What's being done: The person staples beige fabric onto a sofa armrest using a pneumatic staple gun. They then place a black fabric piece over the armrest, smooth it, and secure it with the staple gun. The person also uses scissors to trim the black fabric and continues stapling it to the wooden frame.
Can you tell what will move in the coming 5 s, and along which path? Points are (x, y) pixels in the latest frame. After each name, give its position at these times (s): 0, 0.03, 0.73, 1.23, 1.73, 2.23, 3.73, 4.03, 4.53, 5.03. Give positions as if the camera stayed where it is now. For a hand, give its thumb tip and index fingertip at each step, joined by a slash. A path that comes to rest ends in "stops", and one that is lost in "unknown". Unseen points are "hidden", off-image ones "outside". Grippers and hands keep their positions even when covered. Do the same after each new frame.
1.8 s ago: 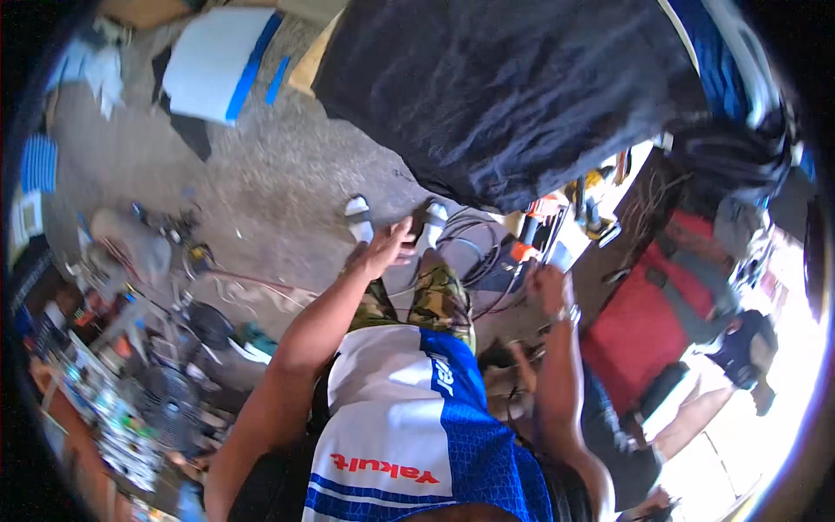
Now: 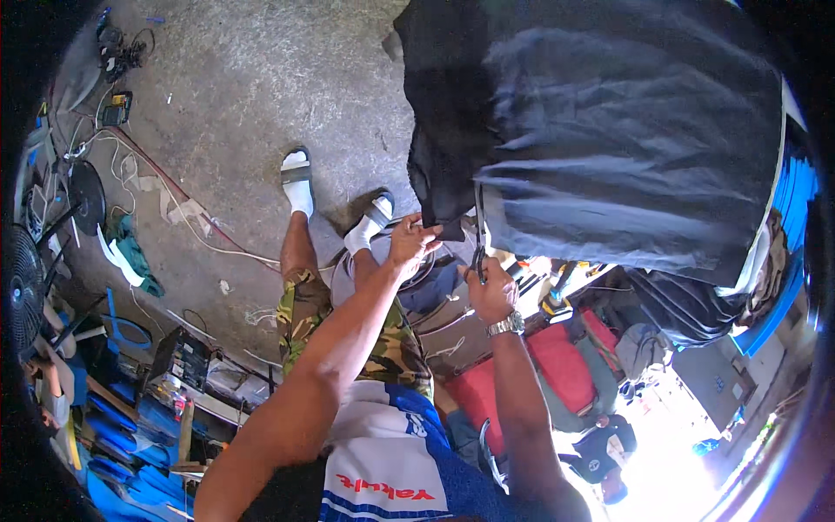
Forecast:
black-handled scissors: (479, 243) (478, 242) (435, 52) (441, 315) (552, 244) (561, 251) stops
large black fabric sheet: (600, 137) (599, 134) (624, 116) (624, 116) (624, 116) (612, 112) (597, 122) (574, 121) (574, 127) (566, 129)
narrow black fabric strip: (444, 130) (444, 130) (388, 173) (215, 123) (230, 55) outside stops
left hand: (439, 230)/(426, 216) (438, 230)/(424, 216) (356, 254)/(344, 240) (184, 61)/(178, 49) outside outside outside outside outside outside
right hand: (470, 271)/(482, 267) (469, 270)/(481, 265) (423, 81)/(445, 85) (411, 312)/(417, 308) (532, 246)/(531, 243) (487, 228)/(489, 228) (493, 242)/(490, 261) (487, 246)/(484, 261) (501, 251)/(494, 264) (517, 252)/(507, 253)

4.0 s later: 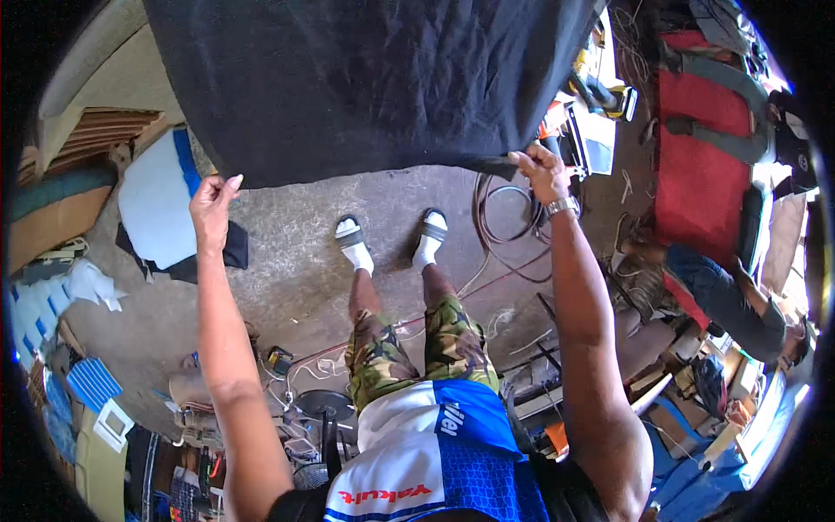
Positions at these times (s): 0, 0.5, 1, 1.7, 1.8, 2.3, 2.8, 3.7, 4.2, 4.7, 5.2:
orange pneumatic staple gun: (555, 145) (555, 145) (555, 145) (555, 145) (555, 145) (555, 145) (555, 145) (555, 145) (555, 145) (555, 145) (538, 133)
large black fabric sheet: (372, 78) (372, 90) (371, 101) (358, 77) (344, 79) (336, 49) (353, 2) outside outside outside (345, 40)
left hand: (237, 179)/(231, 185) (235, 183)/(230, 190) (226, 169)/(220, 179) (210, 181)/(210, 180) (213, 180)/(213, 181) (459, 171)/(477, 112) (433, 174)/(468, 143) (487, 142)/(502, 144) (491, 142)/(496, 141) (473, 158)/(493, 144) (451, 165)/(497, 145)
right hand: (512, 158)/(526, 166) (518, 154)/(530, 162) (525, 141)/(524, 147) (530, 148)/(526, 148) (523, 148)/(520, 149) (511, 148)/(507, 148) (497, 171)/(495, 169) (497, 156)/(485, 155) (488, 164)/(505, 154) (489, 155)/(490, 153) (526, 160)/(546, 144)

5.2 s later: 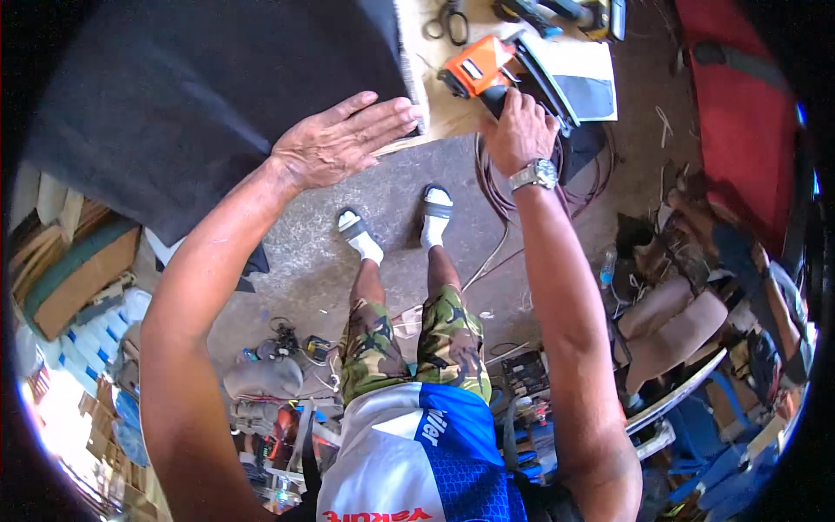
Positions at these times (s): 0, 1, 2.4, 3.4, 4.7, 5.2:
orange pneumatic staple gun: (498, 84) (471, 198) (566, 90) stops
large black fabric sheet: (209, 85) (229, 114) (266, 40) (244, 15) (194, 37) (197, 27)
left hand: (373, 160)/(415, 122) (374, 140)/(429, 120) (210, 260)/(209, 251) (214, 222)/(218, 219) (210, 226)/(206, 226) (193, 239)/(189, 236)
right hand: (488, 123)/(511, 97) (471, 224)/(483, 185) (453, 286)/(452, 276) (330, 251)/(334, 242) (223, 218)/(225, 212) (217, 211)/(220, 211)

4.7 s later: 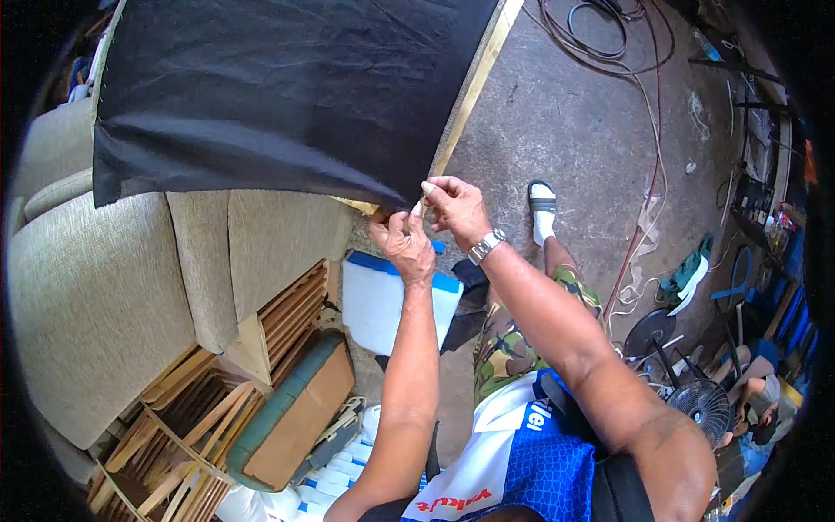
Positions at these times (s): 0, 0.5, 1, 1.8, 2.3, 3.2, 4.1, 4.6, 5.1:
orange pneumatic staple gun: outside outside outside outside outside (566, 25) (551, 36) (532, 77) (518, 125)
large black fabric sheet: (280, 91) (276, 85) (281, 73) (294, 15) (299, 29) (304, 26) (297, 31) (291, 47) (286, 63)
left hand: (418, 210)/(413, 214) (408, 221)/(402, 216) (392, 185)/(402, 170) (409, 202)/(425, 172) (399, 233)/(415, 205) (398, 210)/(416, 186) (396, 209)/(417, 183) stops
right hand: (426, 185)/(424, 188) (416, 183)/(418, 187) (420, 189)/(423, 183) (522, 147)/(523, 137) outside (557, 13)/(562, 33) (537, 31)/(546, 48) (519, 81)/(527, 89) (503, 132)/(510, 133)

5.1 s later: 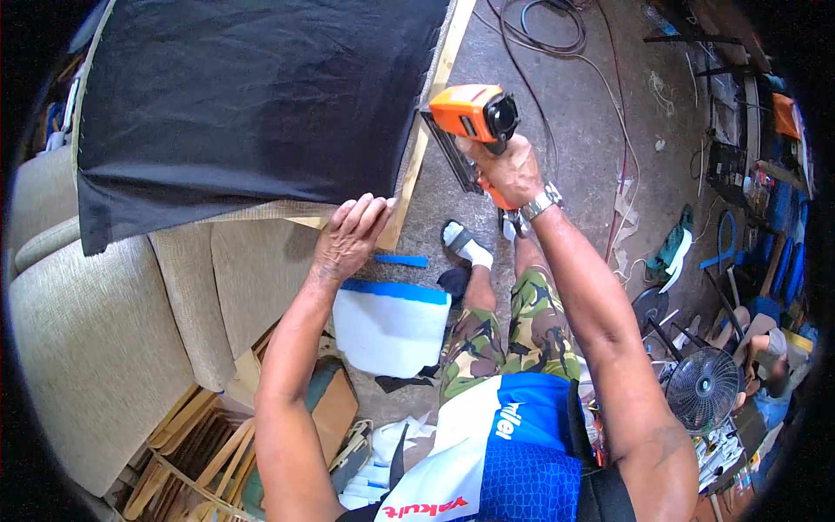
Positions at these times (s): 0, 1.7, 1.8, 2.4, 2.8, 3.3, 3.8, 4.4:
orange pneumatic staple gun: (474, 134) (442, 231) (443, 230) (598, 229) (584, 170) outside outside outside
large black fabric sheet: (248, 104) (251, 134) (244, 133) (232, 48) (232, 48) (245, 46) (231, 59) (207, 84)
left hand: (372, 227)/(391, 202) (364, 247)/(374, 230) (365, 251)/(375, 233) (418, 348)/(414, 340) unknown
right hand: (460, 143)/(468, 143) (437, 256)/(444, 236) (438, 257)/(445, 237) (586, 243)/(600, 230) (581, 193)/(587, 186) outside outside outside

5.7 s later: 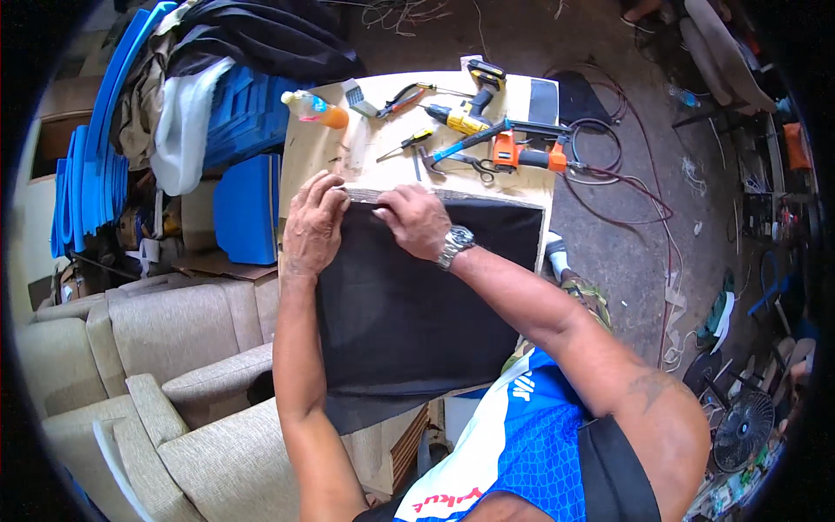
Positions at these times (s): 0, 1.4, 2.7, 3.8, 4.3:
orange pneumatic staple gun: (527, 153) (524, 154) (559, 232) (529, 219) (500, 203)
large black fabric sheet: (417, 300) (438, 295) (420, 286) stops
beige upholstered sofa armrest: (417, 291) (426, 291) (414, 275) stops
left hand: (347, 202)/(342, 194) (334, 201)/(326, 196) (332, 184)/(324, 175) (343, 179)/(340, 174) (347, 176)/(342, 170)
right hand: (383, 213)/(387, 201) (543, 191)/(545, 170) (560, 227)/(553, 239) (524, 219)/(524, 230) (490, 210)/(495, 220)

